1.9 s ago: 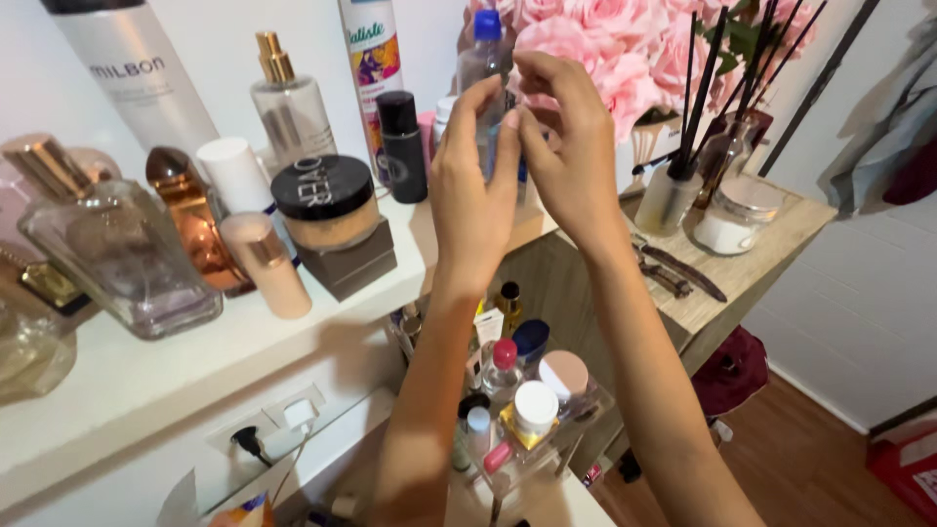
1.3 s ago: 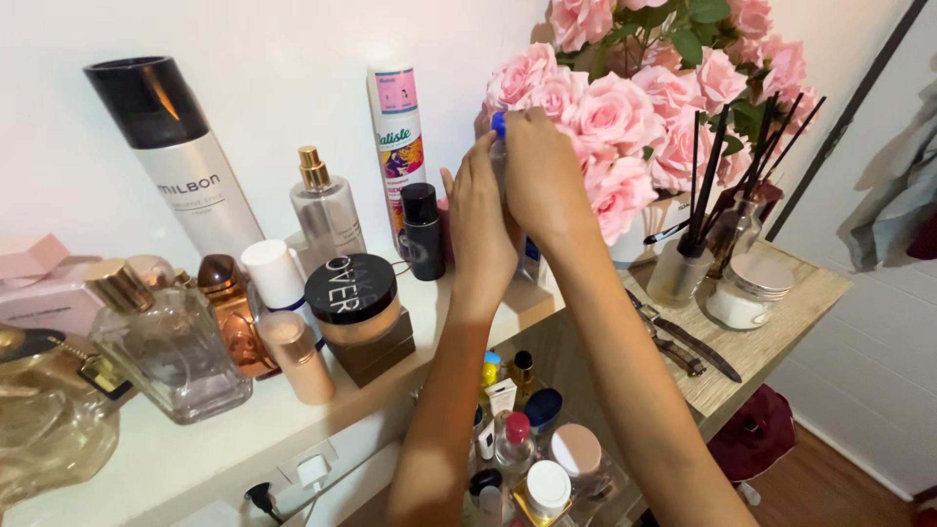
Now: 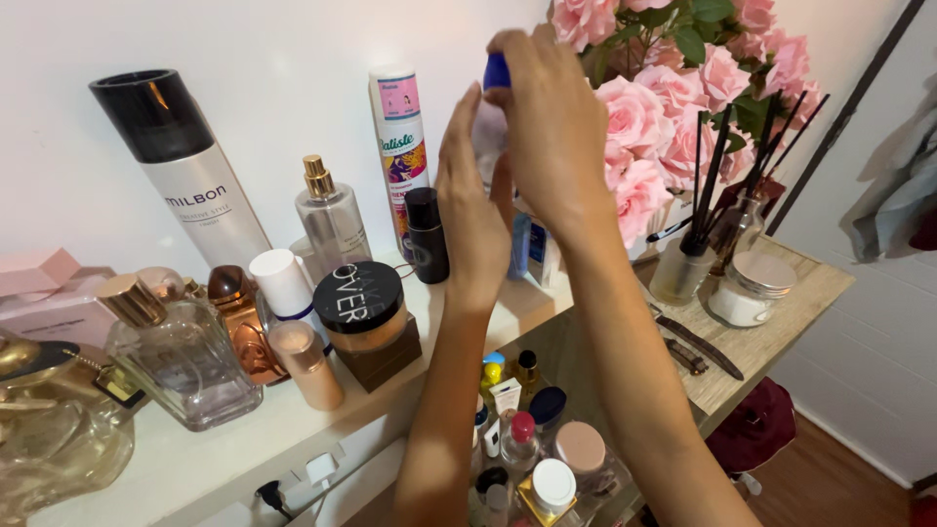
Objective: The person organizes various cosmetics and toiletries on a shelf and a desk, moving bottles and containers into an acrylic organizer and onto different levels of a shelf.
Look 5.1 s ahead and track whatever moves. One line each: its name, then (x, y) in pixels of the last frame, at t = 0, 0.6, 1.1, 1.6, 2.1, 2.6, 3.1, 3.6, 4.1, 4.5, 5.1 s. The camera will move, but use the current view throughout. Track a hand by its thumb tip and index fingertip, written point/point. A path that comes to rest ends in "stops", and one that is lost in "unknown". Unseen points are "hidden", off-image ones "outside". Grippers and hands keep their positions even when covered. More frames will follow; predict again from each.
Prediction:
clear bottle with blue cap: (492, 132) (601, 259) outside outside outside (507, 512) (483, 496) (485, 502) stops
left hand: (509, 156)/(472, 91) (635, 360)/(488, 187) outside/(524, 496) outside outside outside outside outside outside outside outside
right hand: (502, 94)/(502, 50) (666, 212)/(691, 123) outside outside outside (511, 517)/(512, 488) (485, 498)/(488, 489) (499, 502)/(498, 493) outside outside outside

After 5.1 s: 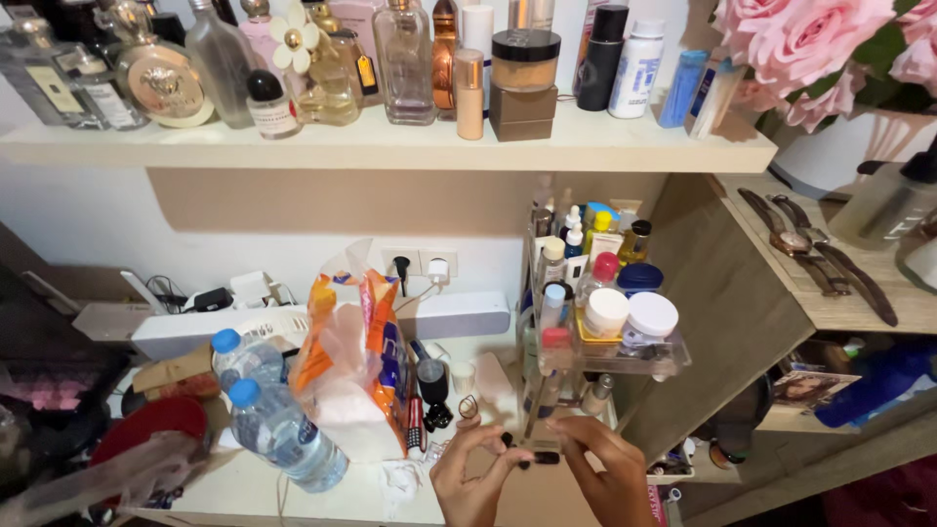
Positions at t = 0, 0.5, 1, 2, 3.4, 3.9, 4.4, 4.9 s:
black cylindrical bottle: (600, 59) (600, 59) (600, 59) (600, 59) (598, 53) (691, 213) (604, 453) (596, 473)
left hand: (528, 450)/(496, 428) (475, 402)/(460, 371) (459, 380)/(390, 338) (507, 382)/(492, 386) (520, 316)/(492, 274) (518, 378)/(495, 342) (592, 503)/(571, 435) (610, 507)/(585, 458)
right hand: (564, 436)/(558, 420) (536, 405)/(587, 368) (531, 400)/(553, 379) (603, 150)/(609, 106) (582, 66)/(610, 4) (685, 229)/(782, 146) (612, 475)/(612, 417) (602, 486)/(605, 430)

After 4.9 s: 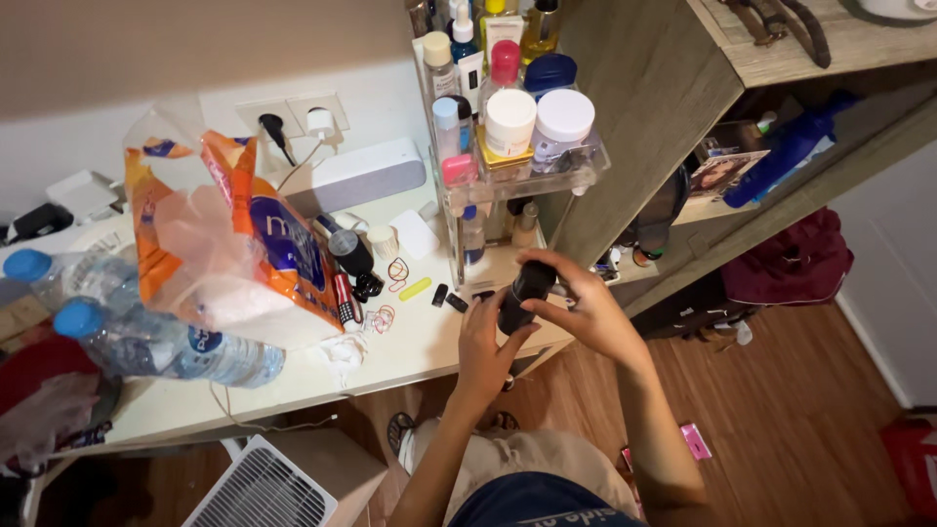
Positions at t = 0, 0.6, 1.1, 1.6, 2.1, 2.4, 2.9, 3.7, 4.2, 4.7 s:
black cylindrical bottle: (524, 297) (520, 262) (513, 252) (519, 245) (520, 239) (526, 253) stops
left hand: (538, 324)/(510, 288) (521, 330)/(510, 331) (486, 321)/(489, 317) (506, 308)/(499, 289) (507, 259)/(507, 226) (516, 232)/(503, 220) (509, 246)/(494, 229) (506, 220)/(495, 209) (514, 206)/(497, 197) (516, 207)/(506, 194)
right hand: (527, 308)/(524, 257) (523, 280)/(519, 246) (512, 263)/(510, 228) (531, 253)/(521, 219) (544, 255)/(534, 225) (572, 309)/(576, 282) (563, 339)/(574, 304) (542, 340)/(541, 306) (535, 333)/(537, 301) (533, 328)/(537, 298)

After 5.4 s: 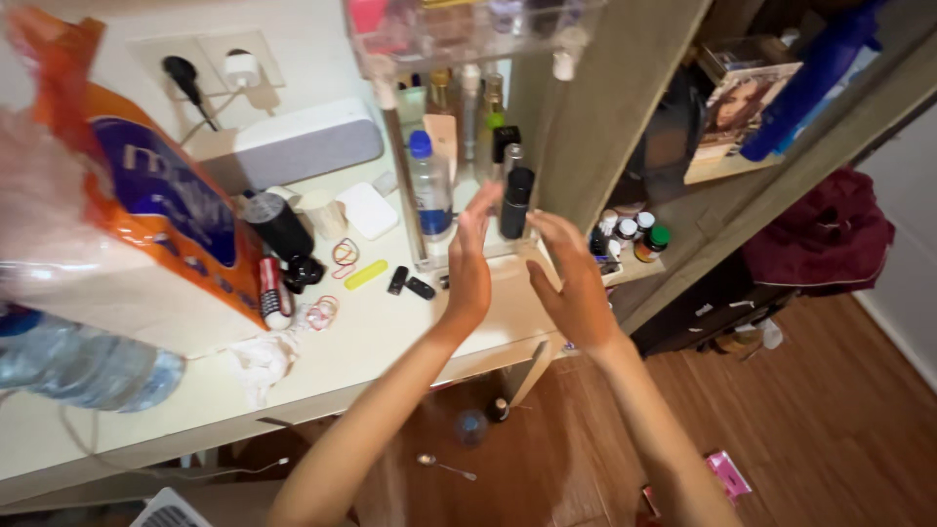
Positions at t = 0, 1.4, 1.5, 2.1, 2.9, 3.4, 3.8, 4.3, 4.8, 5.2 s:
clear bottle with blue cap: (429, 187) (429, 187) (429, 187) (429, 187) (429, 187) (413, 172) (411, 165) stops
pink lip gloss tube: hidden (437, 207) (437, 207) (437, 207) (437, 207) (437, 207) (437, 207) (437, 207) (434, 196) (368, 191)
mint green Kerastase tube: (411, 117) (411, 117) (411, 117) (411, 117) (433, 137) (429, 121) stops
peach cosmetic tube: (442, 139) (457, 127) (455, 124) hidden hidden hidden hidden hidden hidden hidden
left hand: (460, 215)/(496, 190) (427, 268)/(423, 247) (425, 269)/(422, 249) (424, 273)/(420, 247) (425, 275)/(422, 250) (415, 279)/(410, 254) (374, 272)/(370, 250) (408, 249)/(401, 222) (404, 235)/(401, 225) (376, 259)/(370, 259)
right hand: (528, 264)/(530, 216) (470, 111)/(463, 93) (471, 105)/(463, 89) (428, 95)/(423, 90) (438, 91)/(435, 66) (397, 138)/(392, 133) (423, 166)/(418, 144) (499, 279)/(483, 270) (500, 272)/(487, 266) (480, 278)/(472, 266)

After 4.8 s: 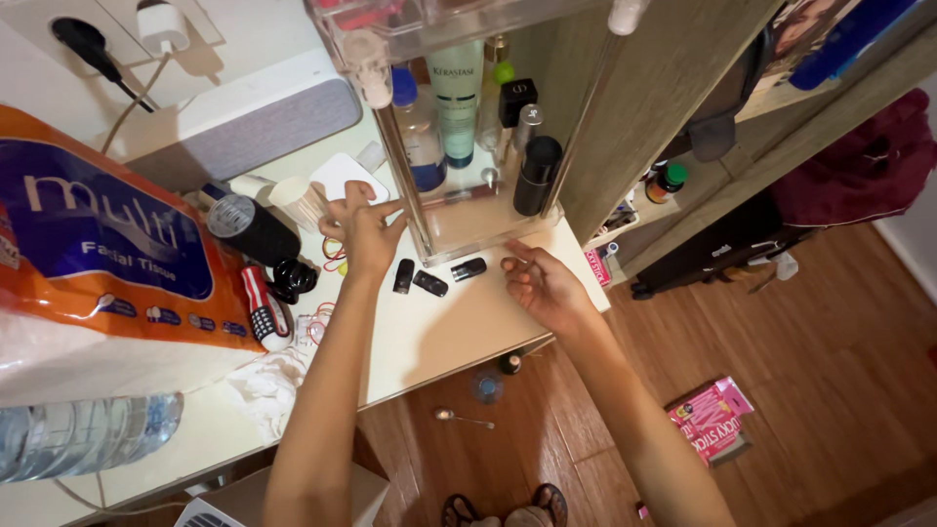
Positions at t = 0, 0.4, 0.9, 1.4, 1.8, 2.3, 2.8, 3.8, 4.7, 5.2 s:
pink lip gloss tube: (460, 196) (382, 209) (377, 225) (282, 303) (265, 505) hidden hidden hidden hidden hidden
left hand: (410, 218)/(406, 207) (384, 253)/(377, 254) (383, 239)/(383, 238) (344, 322)/(339, 316) (381, 433)/(376, 422) (283, 441)/(319, 440) (361, 372)/(383, 320) (524, 264)/(484, 270) outside outside
right hand: (524, 253)/(508, 245) (505, 264)/(491, 248) (482, 283)/(469, 270) (446, 316)/(431, 306) (397, 355)/(392, 341) (466, 419)/(450, 411) (615, 257)/(559, 286) (766, 207)/(648, 205) outside outside

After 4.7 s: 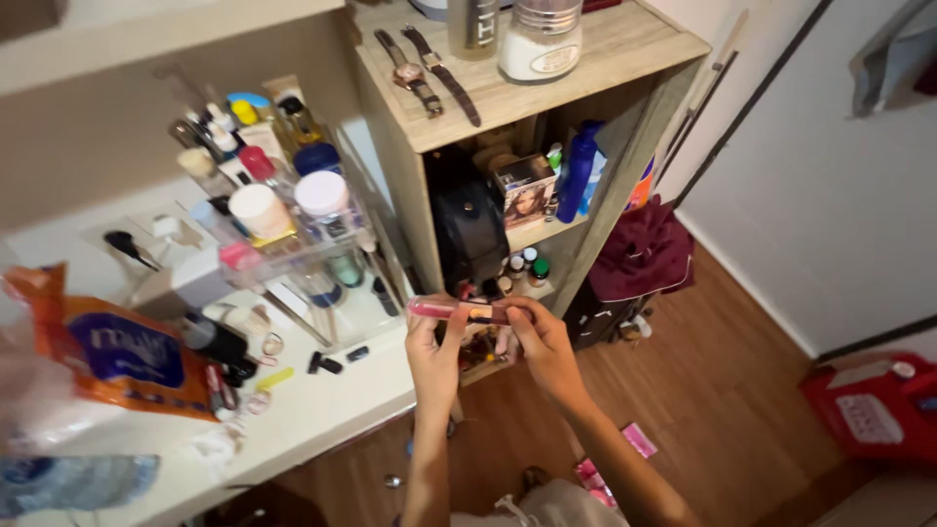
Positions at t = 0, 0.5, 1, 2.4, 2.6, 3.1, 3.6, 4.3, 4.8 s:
pink lip gloss tube: (461, 310) (517, 300) (515, 297) (481, 305) (480, 306) (460, 320) (509, 307) (536, 287) (503, 294)
left hand: (464, 309)/(461, 312) (511, 302)/(512, 297) (505, 315)/(514, 309) (499, 302)/(500, 304) (497, 298)/(499, 302) (476, 313)/(478, 318) (518, 318)/(523, 323) (518, 391)/(516, 361) (512, 360)/(513, 353)
right hand: (514, 309)/(497, 305) (547, 330)/(531, 329) (542, 332)/(524, 332) (513, 291)/(502, 279) (495, 260)/(490, 259) (485, 257)/(484, 266) (519, 294)/(503, 290) (552, 270)/(548, 269) (509, 285)/(508, 279)

